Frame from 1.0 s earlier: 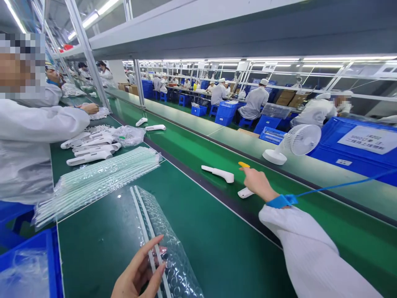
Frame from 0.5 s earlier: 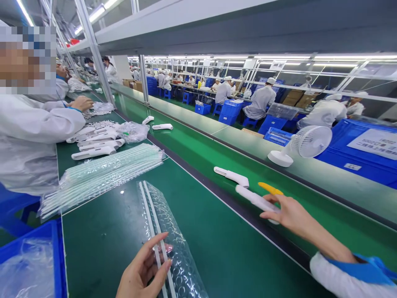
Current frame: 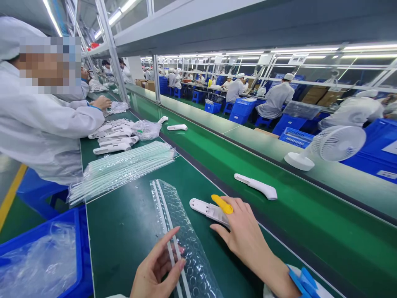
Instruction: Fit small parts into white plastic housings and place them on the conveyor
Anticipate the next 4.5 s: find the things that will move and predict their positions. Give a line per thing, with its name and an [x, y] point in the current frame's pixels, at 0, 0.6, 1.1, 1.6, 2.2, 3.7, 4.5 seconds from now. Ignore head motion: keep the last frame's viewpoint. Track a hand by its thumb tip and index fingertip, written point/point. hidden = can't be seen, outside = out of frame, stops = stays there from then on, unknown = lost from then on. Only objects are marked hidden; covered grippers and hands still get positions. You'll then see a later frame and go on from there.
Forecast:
white plastic housing: [212, 213] [215, 215] [214, 213] [215, 239] [213, 254] [214, 253] [279, 206]
left hand: [183, 254]/[177, 227] [188, 258]/[182, 227] [181, 252]/[182, 236] [187, 251]/[185, 227] [190, 261]/[189, 244] [189, 266]/[187, 246] [186, 257]/[185, 229]
right hand: [214, 225]/[213, 211] [195, 257]/[187, 260] [217, 229]/[212, 234] [225, 238]/[224, 250] [236, 247]/[231, 251] [240, 255]/[232, 235] [215, 246]/[209, 248]

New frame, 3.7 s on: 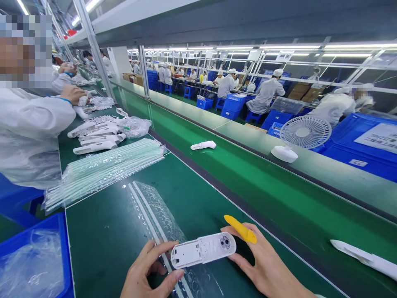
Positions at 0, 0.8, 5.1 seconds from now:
white plastic housing: [203, 249] [266, 198] hidden
white plastic housing: [203, 145] [203, 145] [203, 252]
clear plastic sheet of small round parts with white strips: [164, 235] [171, 239] [166, 226]
left hand: [180, 264]/[178, 244] [177, 255]/[175, 228] unknown
right hand: [230, 247]/[223, 229] [205, 242]/[199, 244] [228, 245]/[221, 229]

